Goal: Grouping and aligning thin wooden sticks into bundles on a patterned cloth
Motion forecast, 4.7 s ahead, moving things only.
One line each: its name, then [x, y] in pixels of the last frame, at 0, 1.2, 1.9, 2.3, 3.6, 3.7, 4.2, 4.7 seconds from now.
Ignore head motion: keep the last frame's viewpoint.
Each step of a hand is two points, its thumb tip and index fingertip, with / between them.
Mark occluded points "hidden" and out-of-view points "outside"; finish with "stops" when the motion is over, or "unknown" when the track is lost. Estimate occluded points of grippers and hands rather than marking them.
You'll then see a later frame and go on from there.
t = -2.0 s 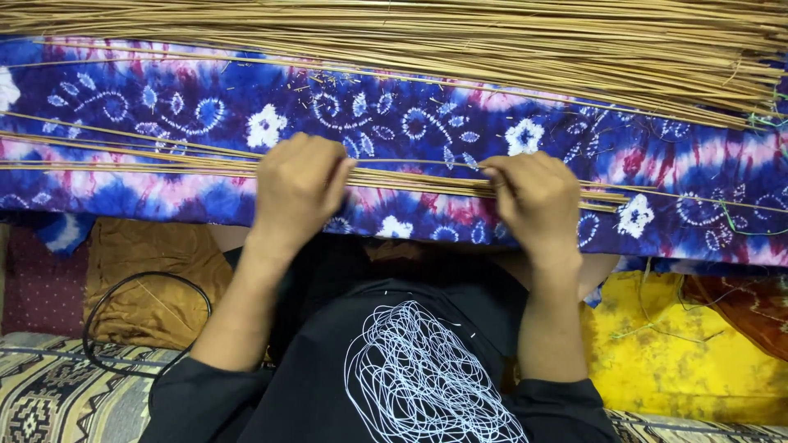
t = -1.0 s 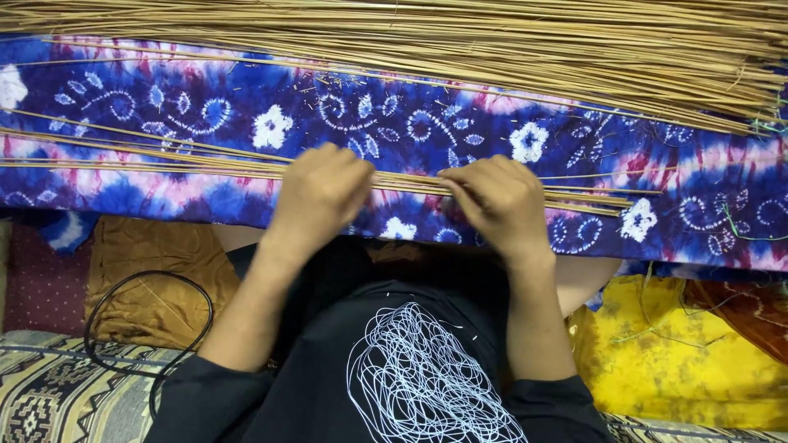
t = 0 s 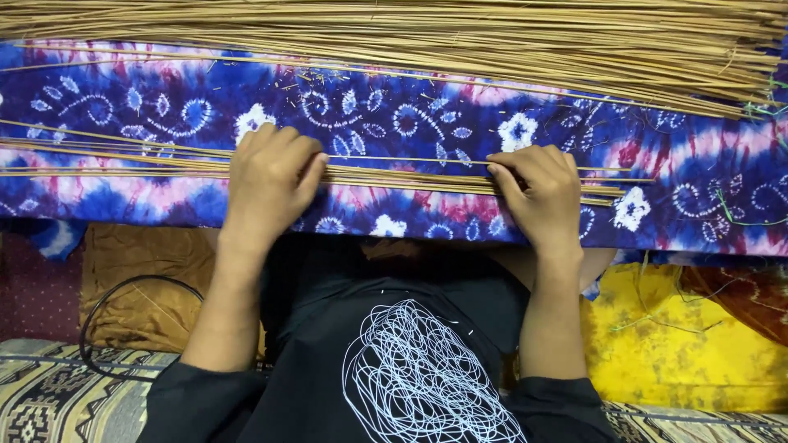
small bundle of thin wooden sticks: [355, 176] [360, 179] [355, 179] [354, 181] [360, 170] [362, 169] stops
left hand: [325, 154]/[316, 156] [363, 181]/[348, 171] [363, 183]/[349, 169] [363, 184]/[349, 169] [333, 166]/[304, 170] [333, 165]/[305, 165] [337, 155]/[311, 155] [342, 155]/[311, 162]
right hand: [491, 162]/[489, 161] [566, 210]/[570, 182] [555, 214]/[569, 198] [561, 216]/[571, 203] [669, 160]/[634, 142] [644, 158]/[636, 140] [659, 157]/[689, 133] [684, 160]/[685, 138]

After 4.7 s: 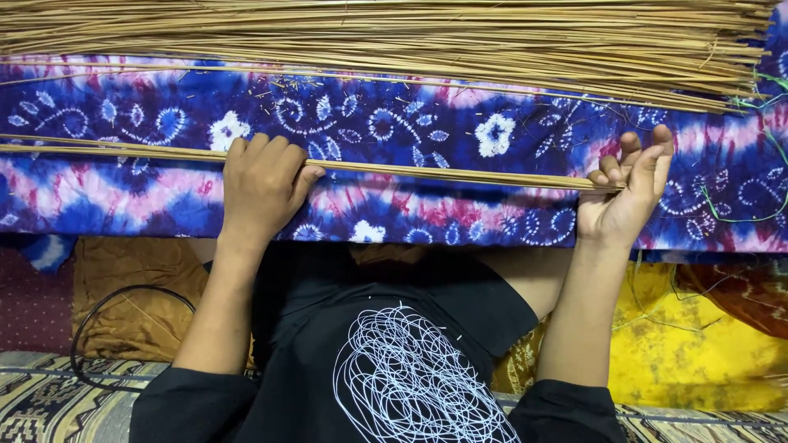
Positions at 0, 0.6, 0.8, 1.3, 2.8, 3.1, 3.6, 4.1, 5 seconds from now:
single thin wooden stick: hidden hidden hidden hidden hidden hidden [371, 95] [371, 100] [388, 105]
left hand: [326, 159]/[296, 167] [320, 160]/[310, 155] [314, 155]/[300, 162] [321, 159]/[304, 162] [331, 176]/[330, 158] [349, 142]/[346, 134] [352, 92]/[344, 85] [360, 101]/[331, 103] [366, 99]/[352, 104]
right hand: [666, 152]/[666, 130] [621, 150]/[605, 132] [600, 147]/[593, 133] [568, 160]/[557, 144] [494, 189]/[492, 172] [494, 162]/[492, 154] [480, 110]/[479, 99] [487, 104]/[489, 103] [489, 105]/[500, 95]

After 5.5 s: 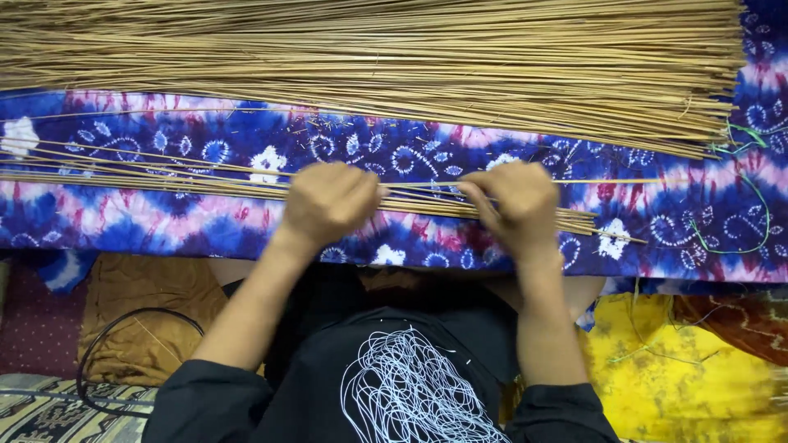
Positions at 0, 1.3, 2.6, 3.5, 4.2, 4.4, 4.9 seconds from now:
single thin wooden stick: [400, 185] [373, 180] [389, 196] [393, 175] [396, 188] [390, 184] [389, 187]
left hand: [374, 181]/[363, 186] [349, 178]/[338, 175] [375, 192]/[344, 203] [334, 180]/[303, 195] [340, 190]/[317, 204] [317, 181]/[300, 191] [362, 187]/[346, 199]
right hand: [460, 181]/[466, 182] [455, 185]/[456, 183] [441, 202]/[448, 203] [483, 181]/[484, 186] [445, 192]/[444, 191] [454, 186]/[451, 188] [429, 188]/[431, 188]

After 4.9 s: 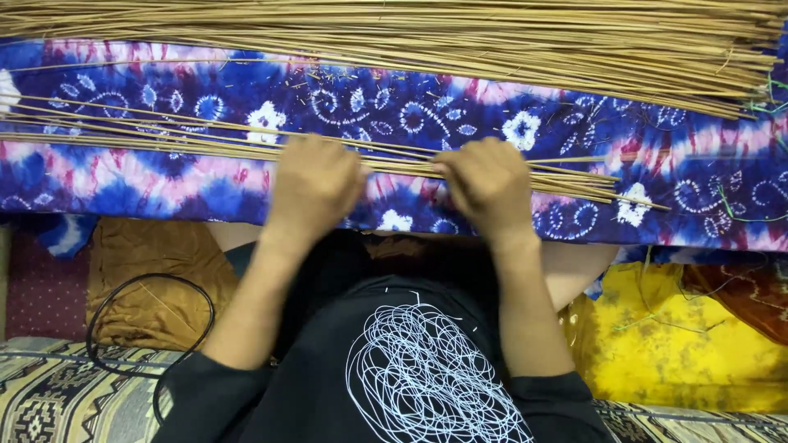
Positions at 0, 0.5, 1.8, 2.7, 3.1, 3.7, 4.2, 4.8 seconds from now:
small bundle of thin wooden sticks: [367, 164] [367, 164] [366, 168] [360, 167] [358, 167] [358, 166] [357, 168] [350, 164]
single thin wooden stick: [394, 160] [376, 147] hidden hidden hidden hidden hidden hidden
left hand: [365, 160]/[348, 172] [351, 141]/[343, 140] [372, 177]/[363, 141] [353, 148]/[353, 140] [353, 149]/[349, 146] [351, 148]/[344, 146] [355, 152]/[346, 142] [321, 148]/[273, 147]
right hand: [437, 161]/[440, 161] [487, 154]/[492, 155] [652, 168]/[635, 152] [568, 187]/[572, 179] [585, 190]/[579, 169] [570, 184]/[573, 176] [580, 180]/[583, 181] [580, 174]/[584, 181]

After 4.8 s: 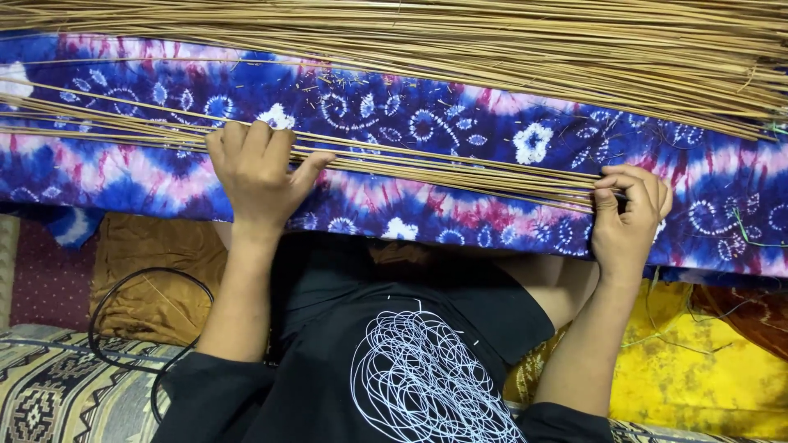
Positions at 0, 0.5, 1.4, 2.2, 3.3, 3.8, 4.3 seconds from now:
small bundle of thin wooden sticks: [367, 161] [369, 159] [385, 166] [380, 170] [381, 171] [384, 172] [410, 178]
left hand: [336, 145]/[288, 143] [307, 141]/[287, 139] [366, 178]/[358, 139] [357, 168]/[350, 163] [357, 166]/[351, 165] [357, 166]/[351, 158] [406, 87]/[399, 81]
right hand: [593, 180]/[598, 188] [603, 191]/[594, 180] [574, 190]/[577, 175] [629, 181]/[617, 168] [575, 195]/[571, 182] [579, 192]/[575, 176] [534, 116]/[530, 102]

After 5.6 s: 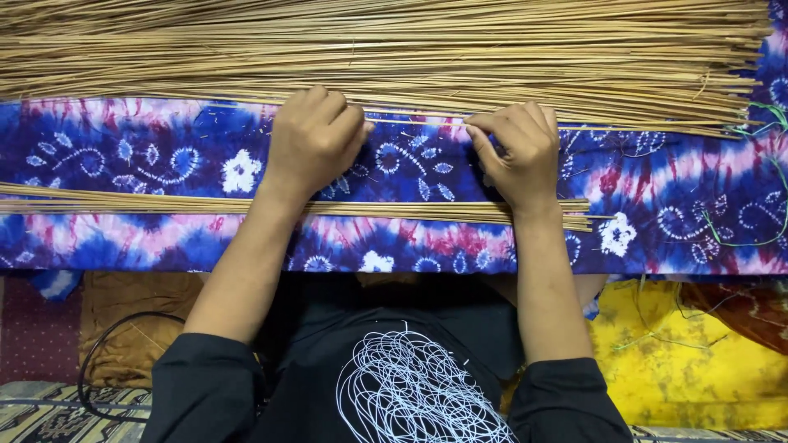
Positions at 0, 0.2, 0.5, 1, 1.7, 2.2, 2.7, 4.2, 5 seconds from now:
small bundle of thin wooden sticks: [340, 209] [340, 209] [340, 209] [340, 209] [340, 209] [359, 191] [361, 193] [359, 196] [368, 187]
single thin wooden stick: [382, 121] [371, 110] [372, 116] [367, 147] [362, 184] [364, 183] hidden hidden hidden
left hand: [366, 114]/[352, 121] [338, 97]/[319, 107] [354, 114]/[336, 120] [344, 145]/[332, 147] [338, 180]/[326, 196] [353, 180]/[344, 183] [353, 185]/[347, 179] [340, 175]/[339, 178] [316, 186]/[290, 187]
right hand: [469, 124]/[468, 123] [486, 116]/[486, 115] [483, 123]/[482, 121] [488, 152]/[489, 150] [456, 184]/[462, 184] [520, 181]/[514, 174] [528, 191]/[525, 185] [562, 196]/[560, 182] [536, 203]/[535, 187]

